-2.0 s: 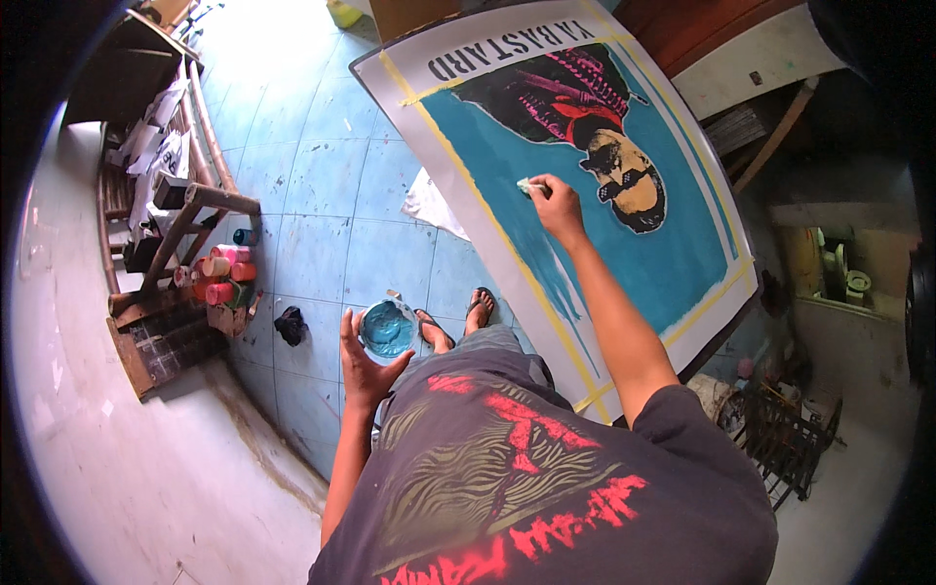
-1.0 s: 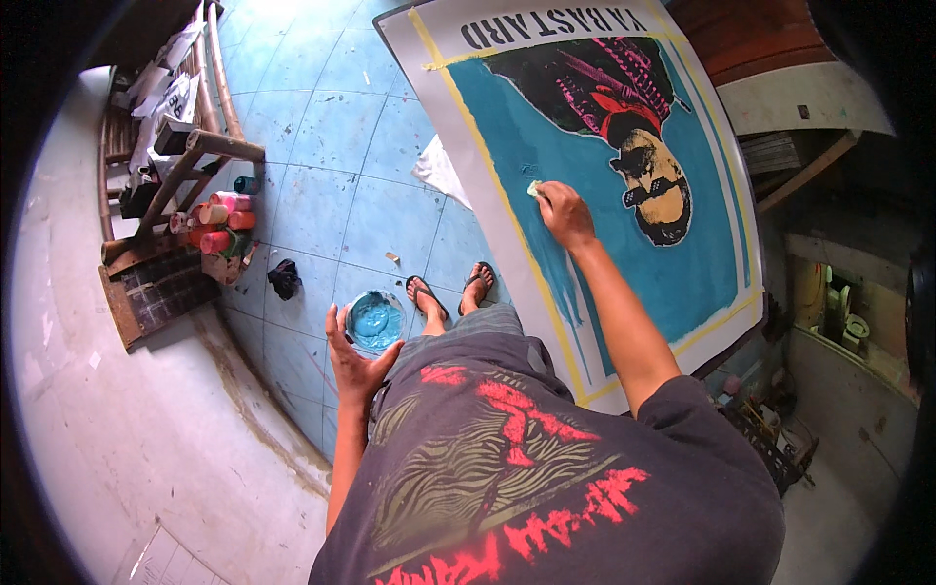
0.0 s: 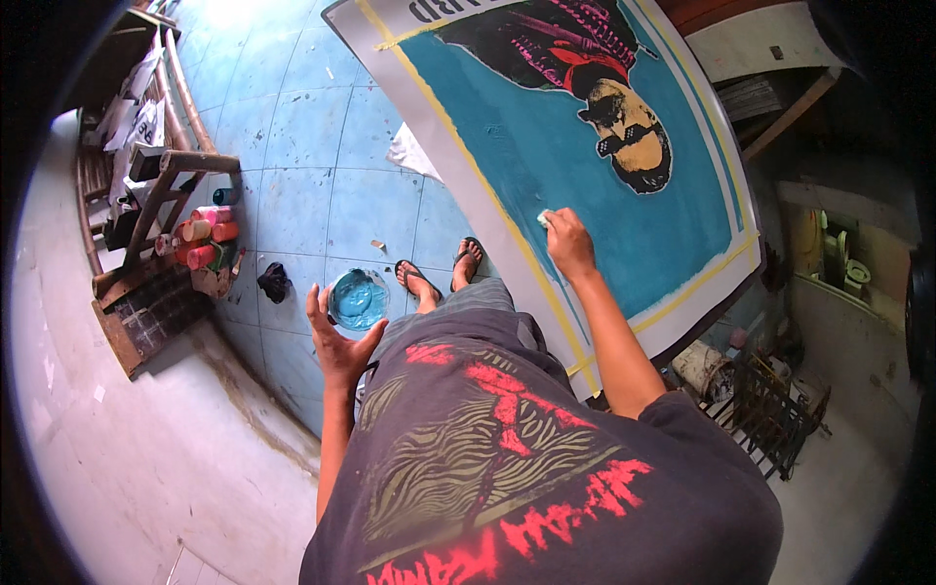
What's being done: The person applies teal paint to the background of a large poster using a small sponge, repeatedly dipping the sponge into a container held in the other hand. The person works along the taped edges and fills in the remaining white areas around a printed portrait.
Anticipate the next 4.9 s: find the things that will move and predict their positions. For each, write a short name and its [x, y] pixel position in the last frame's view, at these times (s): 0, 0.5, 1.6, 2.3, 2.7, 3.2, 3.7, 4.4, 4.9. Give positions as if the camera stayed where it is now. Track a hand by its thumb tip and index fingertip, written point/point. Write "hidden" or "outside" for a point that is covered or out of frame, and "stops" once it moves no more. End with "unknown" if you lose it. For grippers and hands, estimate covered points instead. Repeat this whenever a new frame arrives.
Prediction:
small paint-stained sponge: [544, 218] [539, 187] [490, 155] [477, 127] [472, 118] [497, 118] [507, 144] [509, 143] [520, 184]
left hand: [382, 323]/[313, 284] [382, 323]/[315, 282] [377, 331]/[310, 302] [383, 332]/[311, 303] unknown
right hand: [550, 224]/[546, 213] [539, 198]/[536, 192] [498, 163]/[490, 155] [482, 134]/[477, 129] [478, 121]/[472, 122] [501, 122]/[498, 117] [511, 144]/[507, 140] [515, 156]/[508, 148] [526, 189]/[520, 183]

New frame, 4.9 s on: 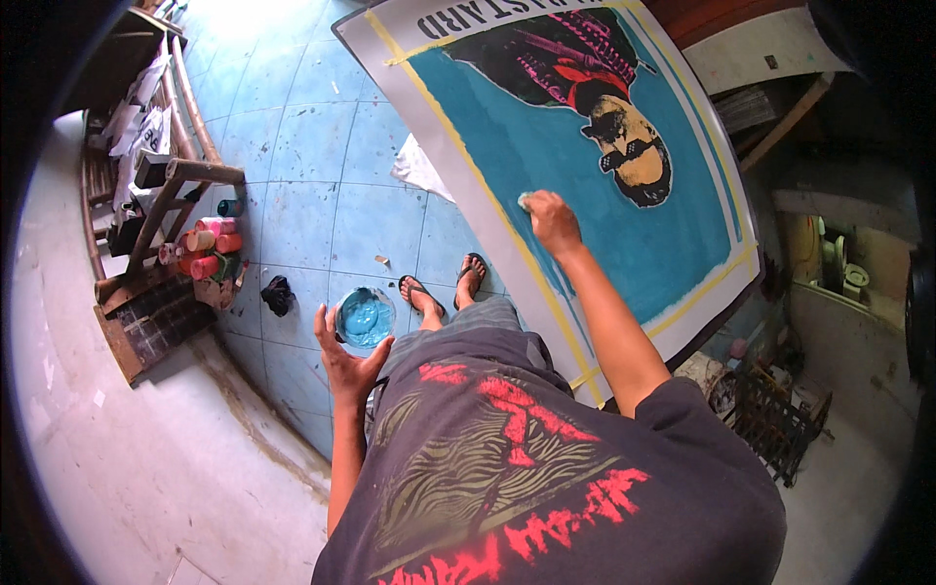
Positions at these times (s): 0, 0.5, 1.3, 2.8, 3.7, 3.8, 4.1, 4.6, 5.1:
small paint-stained sponge: [525, 200] [532, 198] [551, 229] [550, 231] [563, 281] [567, 277] [571, 297] [518, 322] [584, 285]
clear tub of teal paint: [363, 319] [362, 317] [363, 313] [352, 338] [404, 371] [405, 370] [461, 339] [510, 334] [478, 331]
right hand: [531, 206]/[524, 200] [536, 205]/[531, 199] [557, 238]/[551, 233] [557, 238]/[549, 230] [568, 291]/[563, 281] [573, 288]/[569, 277] [580, 303]/[576, 289] [528, 335]/[524, 323] [600, 287]/[593, 280]

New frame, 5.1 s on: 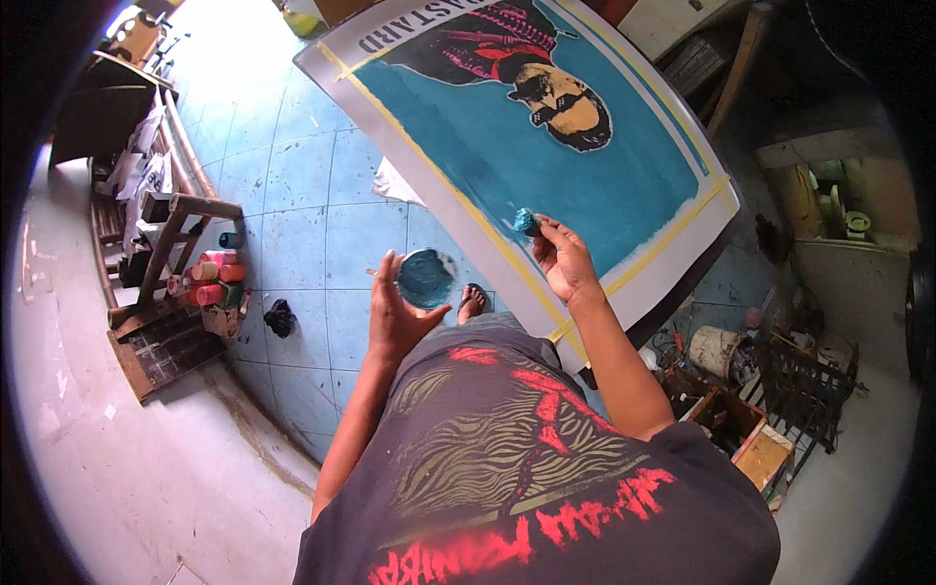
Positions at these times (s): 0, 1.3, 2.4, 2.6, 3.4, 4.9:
small paint-stained sponge: [526, 222] [513, 206] [522, 221] [526, 224] [508, 223] [494, 202]
clear tub of teal paint: [426, 279] [389, 306] [387, 306] stops
left hand: [445, 309]/[387, 251] [413, 328]/[345, 287] [410, 327]/[344, 286] [411, 327]/[344, 287] [411, 327]/[342, 287] [407, 331]/[337, 295]
right hand: [543, 221]/[535, 216] [518, 208]/[516, 204] [530, 222]/[525, 218] [532, 226]/[528, 220] [515, 225]/[510, 221] [499, 204]/[496, 200]

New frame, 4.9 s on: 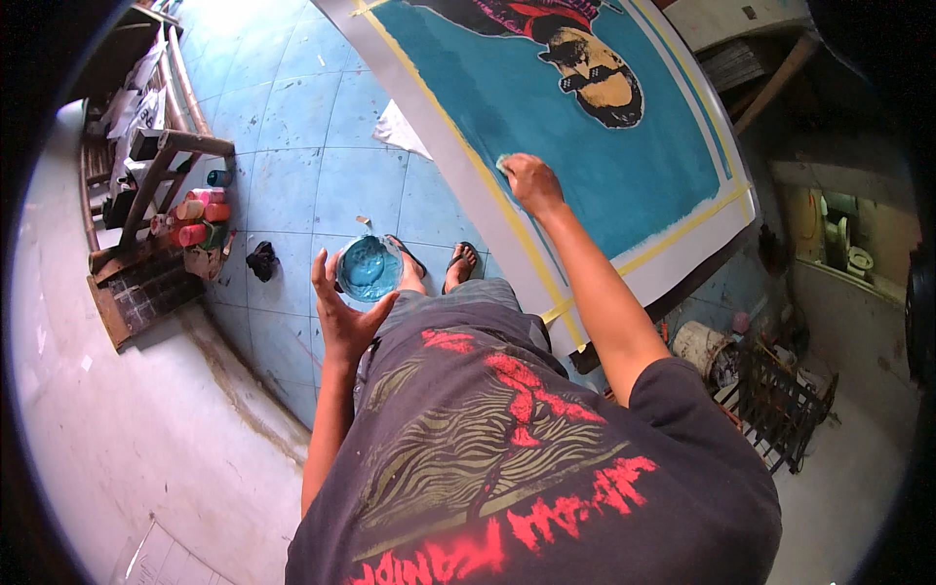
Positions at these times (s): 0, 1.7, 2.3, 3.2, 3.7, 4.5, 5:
small paint-stained sponge: [505, 164] [474, 126] [487, 124] [452, 183] [430, 211] [506, 128] [502, 161]
clear tub of teal paint: [369, 269] [361, 271] [361, 265] [415, 225] [433, 225] [379, 265] [373, 275]
left hand: [393, 294]/[320, 250] [391, 287]/[313, 260] [389, 282]/[313, 254] [441, 257]/[364, 199] [456, 251]/[394, 189] [408, 287]/[336, 246] [402, 292]/[328, 262]
right hand: [510, 166]/[507, 162] [480, 123]/[478, 123] [492, 134]/[489, 131] [467, 177]/[463, 174] [439, 227]/[440, 216] [515, 131]/[505, 125] [517, 157]/[502, 160]

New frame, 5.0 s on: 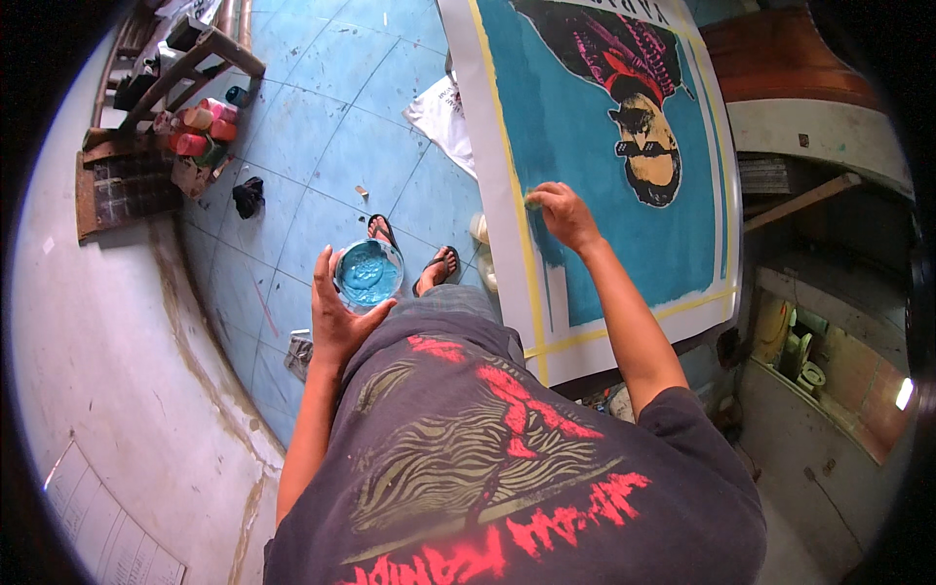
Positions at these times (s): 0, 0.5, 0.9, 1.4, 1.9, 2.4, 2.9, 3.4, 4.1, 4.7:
small paint-stained sponge: [531, 200] [524, 180] [525, 197] [527, 224] [537, 250] [529, 224] [537, 246] [532, 221] [522, 187] [524, 159]
right hand: [547, 202]/[532, 199] [536, 187]/[524, 181] [537, 202]/[526, 197] [541, 232]/[531, 226] [548, 260]/[537, 253] [541, 232]/[531, 225] [547, 259]/[538, 250] [542, 239]/[533, 229] [538, 193]/[527, 186] [537, 161]/[527, 155]

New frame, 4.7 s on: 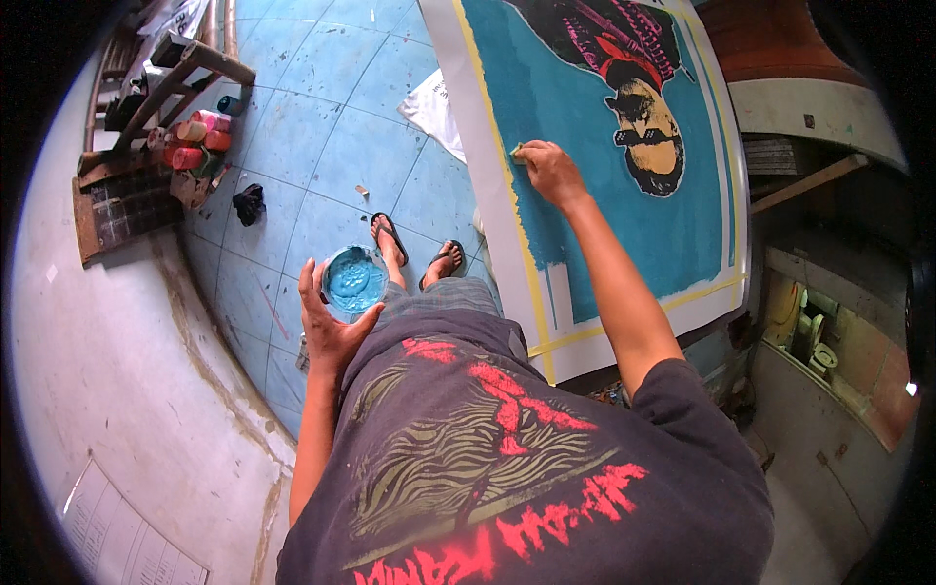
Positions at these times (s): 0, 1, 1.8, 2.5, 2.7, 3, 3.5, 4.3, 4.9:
small paint-stained sponge: [518, 154] [528, 120] [534, 161] [533, 165] [533, 159] [540, 166] [537, 192] [559, 246] [553, 241]
right hand: [531, 155]/[520, 149] [539, 127]/[531, 118] [546, 164]/[538, 155] [544, 171]/[535, 162] [543, 166]/[534, 157] [547, 177]/[538, 168] [546, 199]/[538, 190] [565, 250]/[562, 241] [556, 255]/[553, 244]

